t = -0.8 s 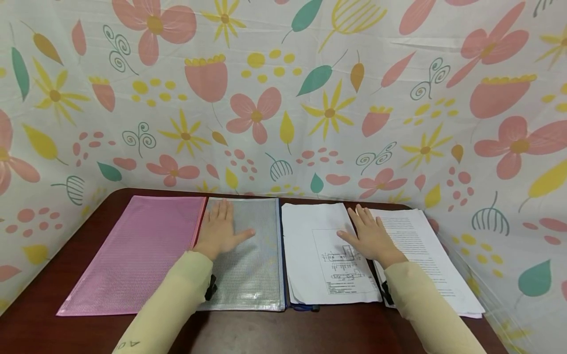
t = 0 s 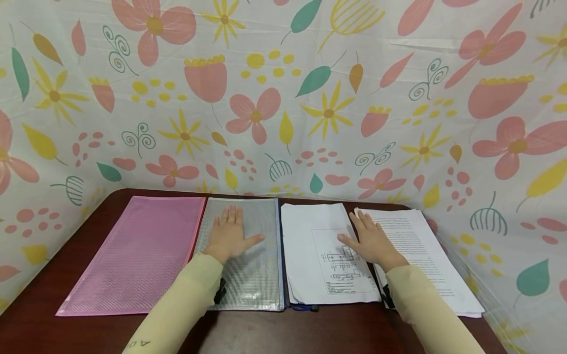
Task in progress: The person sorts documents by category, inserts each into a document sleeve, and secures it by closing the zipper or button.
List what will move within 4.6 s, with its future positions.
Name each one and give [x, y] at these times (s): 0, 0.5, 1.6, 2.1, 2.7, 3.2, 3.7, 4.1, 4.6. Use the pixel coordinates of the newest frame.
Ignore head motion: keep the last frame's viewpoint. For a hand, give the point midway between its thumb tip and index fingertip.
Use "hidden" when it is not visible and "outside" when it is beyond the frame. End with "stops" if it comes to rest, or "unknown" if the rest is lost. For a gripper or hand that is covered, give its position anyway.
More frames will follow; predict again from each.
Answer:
paper stack with printed diagram: [324, 251] [324, 251] [324, 251] [324, 250] [327, 242] [329, 235] [323, 236] [318, 235] [317, 235]
right hand: [355, 224] [355, 225] [356, 240] [360, 248] [364, 241] [370, 237] [362, 234] [357, 231] [357, 230]

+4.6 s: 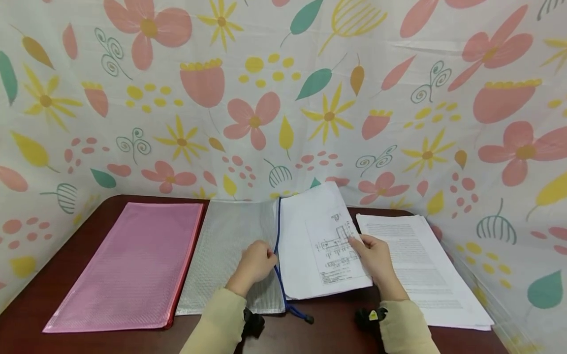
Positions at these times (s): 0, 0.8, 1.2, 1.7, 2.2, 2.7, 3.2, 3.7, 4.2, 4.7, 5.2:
paper stack with printed diagram: [318, 243] [311, 242] [310, 243] [313, 243] [309, 245] [305, 245] [301, 245] [298, 245] [297, 245] [295, 247] [290, 247]
left hand: [279, 259] [279, 255] [280, 254] [282, 255] [282, 254] [284, 253] [285, 253] [287, 253] [288, 253] [291, 254] [294, 255]
right hand: [359, 237] [351, 237] [356, 235] [358, 235] [353, 237] [349, 237] [345, 238] [343, 240] [342, 242] [339, 243] [336, 246]

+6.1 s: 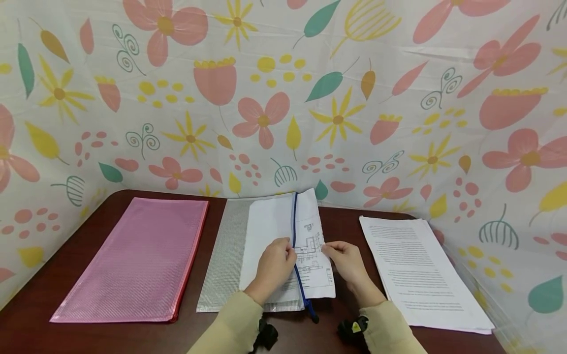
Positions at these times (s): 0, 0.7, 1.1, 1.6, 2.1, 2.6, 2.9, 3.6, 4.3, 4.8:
paper stack with printed diagram: [285, 247] [274, 247] [269, 247] [264, 247] [260, 248] stops
left hand: [302, 253] [303, 252] [304, 252] [304, 252] [304, 252] [303, 251] [303, 251] [314, 286] unknown
right hand: [332, 246] [321, 248] [316, 249] [310, 250] [305, 251] [312, 265] [313, 308] [323, 314] [320, 305] [318, 296]

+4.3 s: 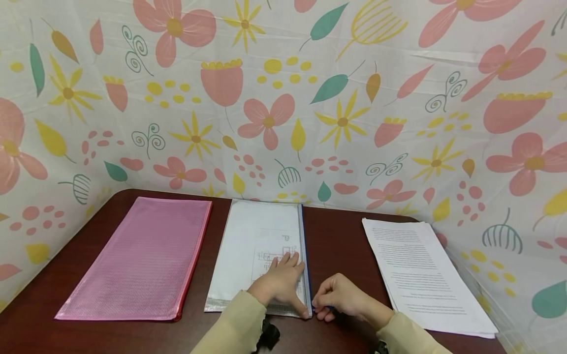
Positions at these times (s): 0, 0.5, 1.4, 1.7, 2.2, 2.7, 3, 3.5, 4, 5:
right hand: [323, 306] [321, 297] [320, 284] [319, 279] [318, 271] [318, 266] [318, 262] [317, 254] [316, 246] [316, 232]

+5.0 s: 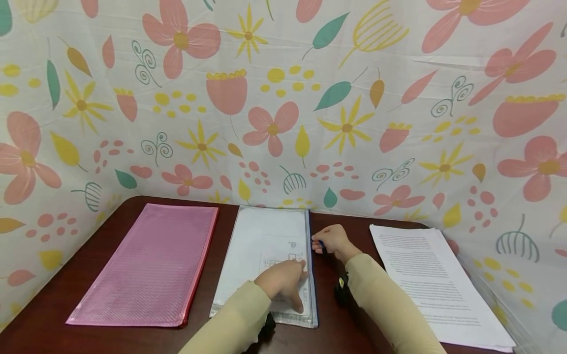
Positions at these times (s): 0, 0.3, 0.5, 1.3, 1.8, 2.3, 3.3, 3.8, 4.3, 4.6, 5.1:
clear mesh document sleeve with blue zipper: [268, 262] [268, 262] [269, 262] [268, 261] [269, 260] [268, 263] [294, 265] [306, 266] [320, 267] [325, 266] [326, 265]
paper stack with printed diagram: [269, 259] [269, 259] [269, 259] [269, 259] [269, 259] [269, 259] [294, 261] [306, 262] [320, 264] [325, 263] [326, 263]
right hand: [322, 238] [322, 232] [322, 228] [321, 214] [321, 204] [322, 220] [376, 268] [413, 281] [438, 283] [446, 284] [458, 289]

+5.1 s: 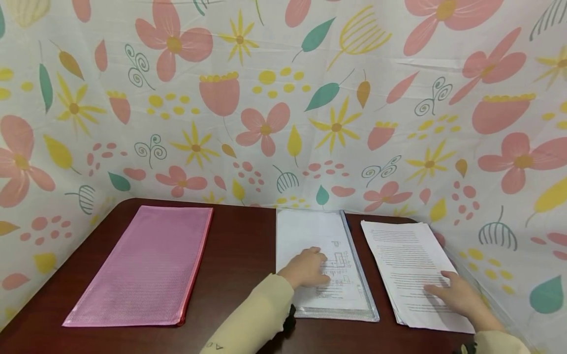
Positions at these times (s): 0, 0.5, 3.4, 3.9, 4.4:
pink mesh document sleeve with red zipper: [151, 262] [151, 262] [214, 250] [228, 253] [236, 253]
paper stack with printed text: [415, 271] [415, 271] [414, 259] [397, 259] [380, 259]
left hand: [337, 270] [294, 251] [253, 244] [266, 246] [274, 247]
right hand: [444, 279] [448, 283] [465, 279] unknown

